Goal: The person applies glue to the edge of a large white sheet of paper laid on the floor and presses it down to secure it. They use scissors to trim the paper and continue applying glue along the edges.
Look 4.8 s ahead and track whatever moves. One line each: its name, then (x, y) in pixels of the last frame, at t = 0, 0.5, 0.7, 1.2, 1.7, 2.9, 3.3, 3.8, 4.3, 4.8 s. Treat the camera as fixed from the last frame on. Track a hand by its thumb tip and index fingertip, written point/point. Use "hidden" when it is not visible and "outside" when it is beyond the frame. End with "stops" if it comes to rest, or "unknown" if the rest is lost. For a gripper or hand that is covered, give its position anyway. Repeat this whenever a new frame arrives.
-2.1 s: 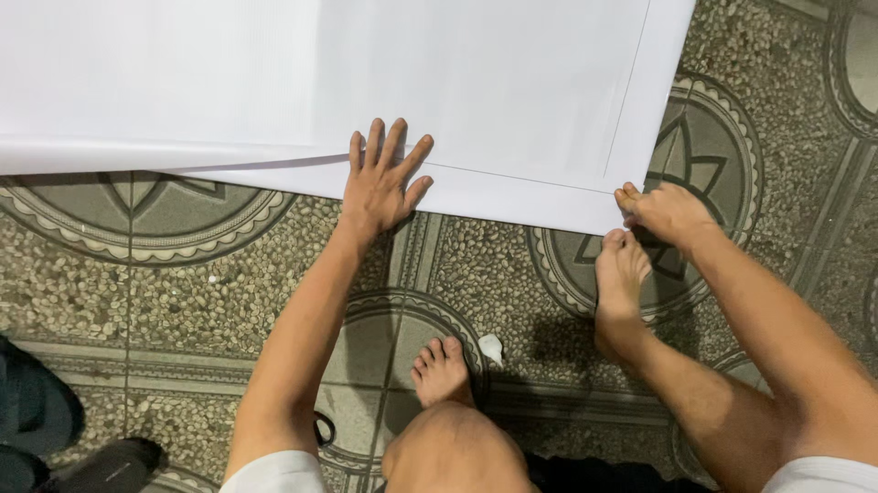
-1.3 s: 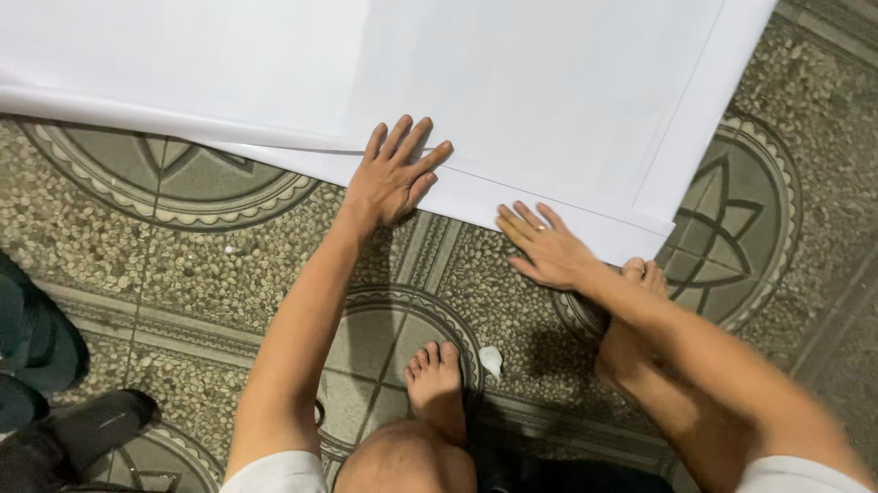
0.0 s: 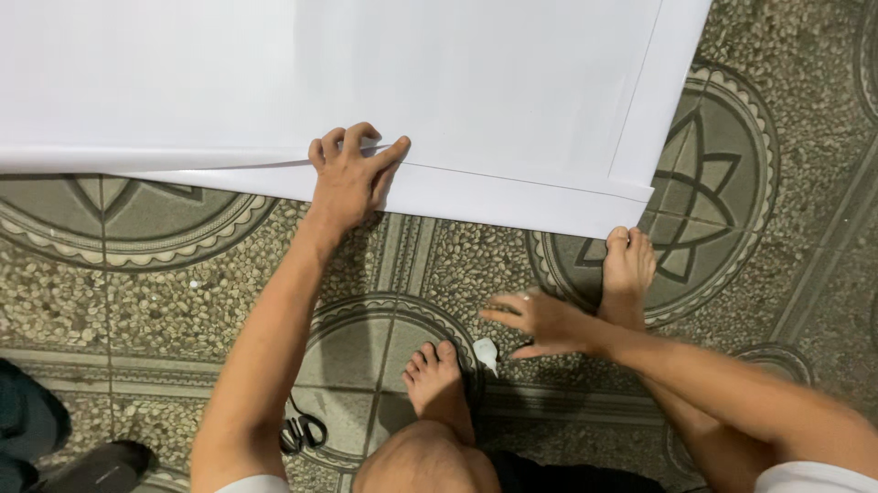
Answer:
small white glue bottle: (486, 352) (488, 366) (474, 376) (467, 187) (461, 149) (449, 159) (495, 156) (593, 166) (639, 179) (667, 167)
left hand: (395, 167)/(409, 142) (396, 158)/(399, 147) (400, 159)/(394, 149) (399, 152)/(392, 150) (397, 155)/(392, 151) (397, 155)/(392, 153) (396, 155)/(394, 151) (400, 156)/(395, 151) stops
right hand: (511, 353)/(479, 314) (499, 362)/(458, 358) (489, 363)/(474, 362) (479, 194)/(475, 185) (472, 150)/(472, 131) (458, 164)/(456, 146) (501, 166)/(497, 149) (593, 170)/(589, 153) (654, 181)/(654, 164) (675, 179)/(675, 160)

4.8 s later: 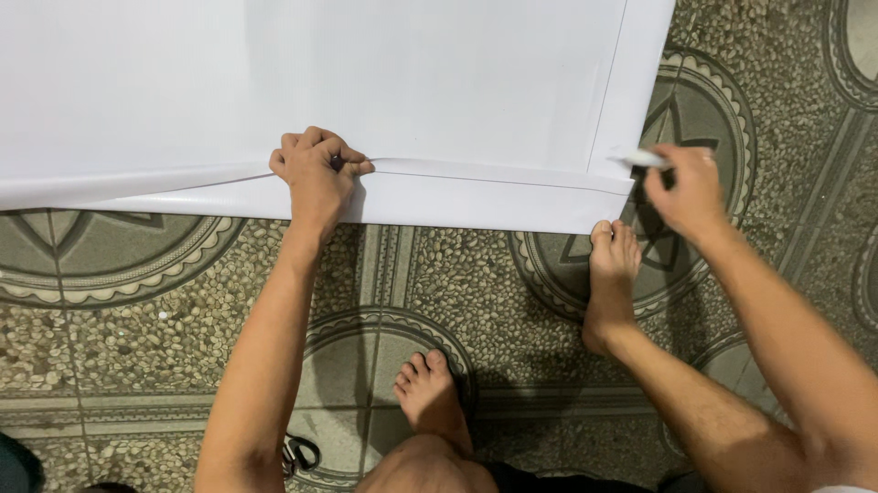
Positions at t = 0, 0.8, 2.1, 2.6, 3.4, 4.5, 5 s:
large white paper sheet: (329, 107) (332, 105) (316, 104) (320, 108) (304, 104) (337, 65) (368, 91)
small white glue bottle: (642, 159) (672, 173) stops
left hand: (370, 161)/(363, 162) (372, 163)/(361, 160) (371, 162)/(347, 151) (372, 162)/(349, 152) (433, 209)/(432, 184) (547, 233)/(546, 205) (588, 225)/(595, 185)
right hand: (651, 171)/(650, 151) (576, 244)/(578, 209) (401, 230)/(391, 177) (550, 238)/(555, 191) (572, 246)/(584, 192) (644, 268)/(639, 254) (645, 208)/(675, 200)

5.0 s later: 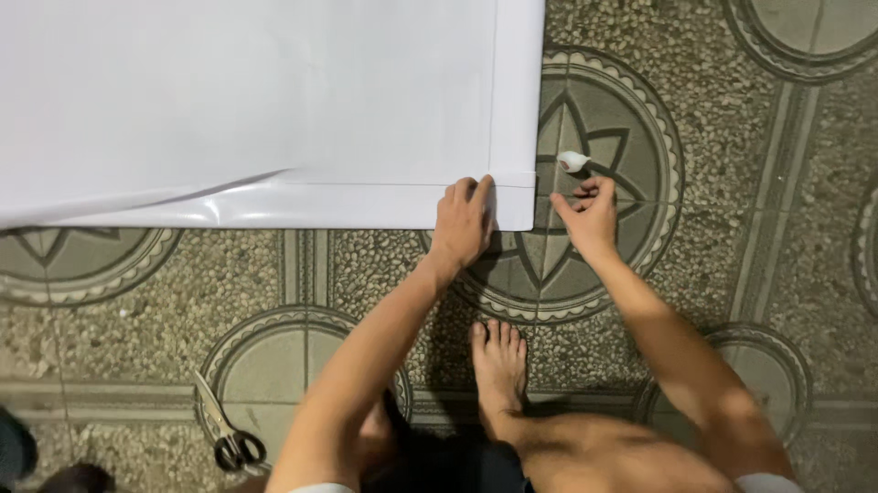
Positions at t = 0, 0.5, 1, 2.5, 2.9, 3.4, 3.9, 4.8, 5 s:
large white paper sheet: (269, 114) (262, 137) (262, 137) (308, 113) (306, 118) (312, 124) (313, 128) (301, 108) (297, 104)
black-handled scissors: (226, 429) (226, 429) (231, 416) (601, 267) (591, 249) (582, 239) (565, 233) (559, 232) (558, 230)
left hand: (489, 217)/(487, 177) (235, 349)/(230, 348) (253, 408)/(220, 424) (521, 223)/(530, 214) (517, 213)/(516, 207) (526, 200)/(532, 176) (525, 198)/(528, 170) (533, 198)/(532, 172) (534, 199)/(533, 173)
right hand: (555, 198)/(587, 188) (541, 208)/(555, 207) (524, 212)/(533, 210) (603, 309)/(635, 278) (621, 286)/(630, 243) (613, 281)/(613, 228) (597, 259)/(594, 217) (588, 279)/(578, 216) (593, 272)/(584, 217)

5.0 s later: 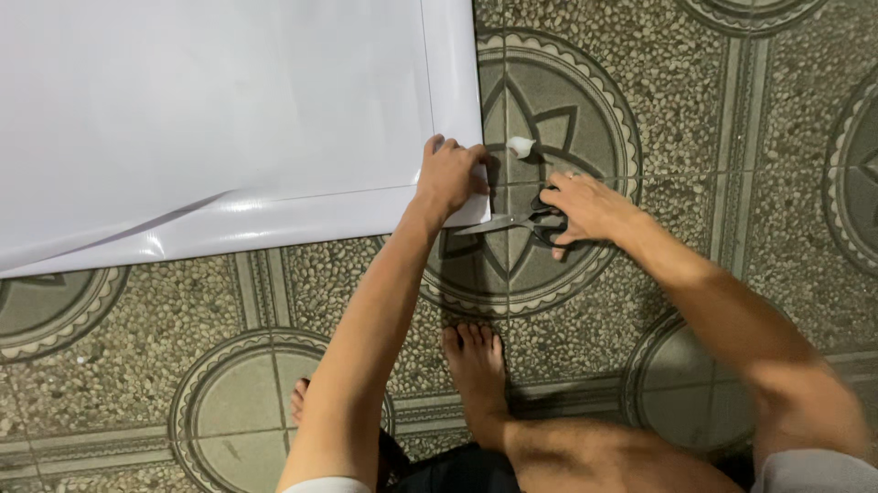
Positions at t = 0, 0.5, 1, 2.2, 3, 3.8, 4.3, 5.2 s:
large white paper sheet: (233, 123) (238, 131) (237, 134) (236, 157) (238, 165) (238, 168) (242, 155) (240, 147)
black-handled scissors: (521, 219) (516, 223) (511, 224) (493, 230) (482, 227) (472, 226) (568, 261) (547, 271)
left hand: (490, 191)/(485, 165) (489, 189)/(483, 163) (487, 189)/(482, 168) (403, 248)/(398, 208) (403, 248)/(396, 208) (407, 248)/(396, 208) (460, 228)/(449, 192) (474, 198)/(470, 169)
right hand: (560, 258)/(546, 202) (549, 266)/(540, 210) (540, 269)/(534, 218) (533, 254)/(534, 219) (529, 246)/(525, 212) (519, 245)/(518, 214) (585, 295)/(609, 274) (531, 200)/(561, 161)

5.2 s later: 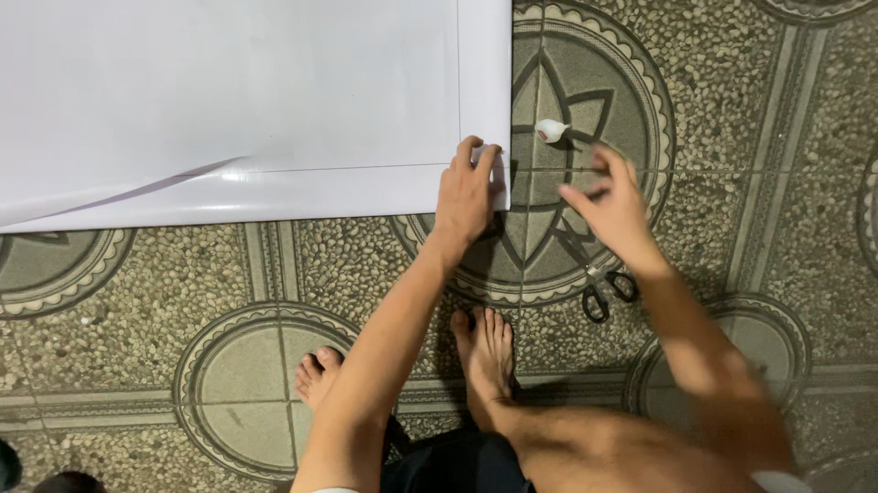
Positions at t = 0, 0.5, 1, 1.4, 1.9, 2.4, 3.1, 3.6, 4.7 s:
large white paper sheet: (254, 110) (254, 113) (259, 117) (262, 119) (266, 117) (268, 117) (270, 116) (266, 96) (273, 87)
small white glue bottle: (550, 130) (534, 145) (501, 160) (487, 167) (488, 169) (512, 168) (548, 170) (561, 182) (557, 194)
left hand: (496, 181)/(495, 150) (473, 194)/(482, 182) (474, 198)/(477, 186) (474, 198)/(477, 188) (476, 200)/(478, 188) (475, 200)/(478, 189) (474, 202)/(478, 186) (480, 194)/(466, 164) (532, 196)/(510, 156)
right hand: (558, 188)/(593, 148) (529, 146)/(528, 126) (494, 167)/(496, 143) (482, 170)/(479, 149) (483, 170)/(480, 151) (507, 173)/(506, 153) (545, 175)/(548, 158) (550, 184)/(569, 171) (549, 198)/(565, 187)

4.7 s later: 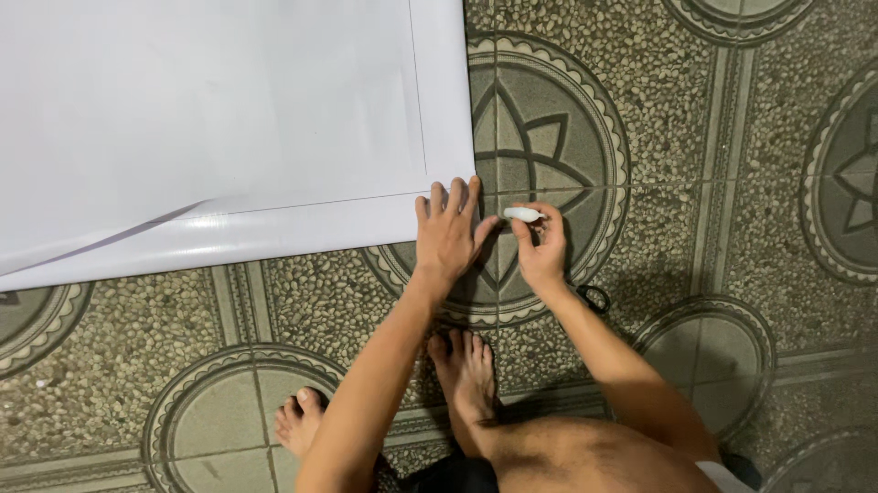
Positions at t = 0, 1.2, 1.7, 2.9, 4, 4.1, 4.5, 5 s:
large white paper sheet: (230, 129) (221, 131) (220, 131) (222, 137) (219, 144) stops
small white glue bottle: (523, 214) (492, 169) (487, 172) (539, 190) (489, 272) stops
left hand: (498, 219)/(473, 180) (456, 208)/(458, 183) (457, 208)/(458, 183) (500, 211)/(473, 173) (443, 233)/(449, 218) (446, 235)/(449, 219) (428, 215)/(440, 199) (446, 220)/(449, 212)
right hand: (514, 219)/(529, 207) (504, 174)/(489, 157) (503, 172)/(483, 167) (531, 196)/(551, 185) (489, 279)/(494, 256) (504, 280)/(497, 254) (488, 235)/(489, 220) (457, 223)/(460, 214)

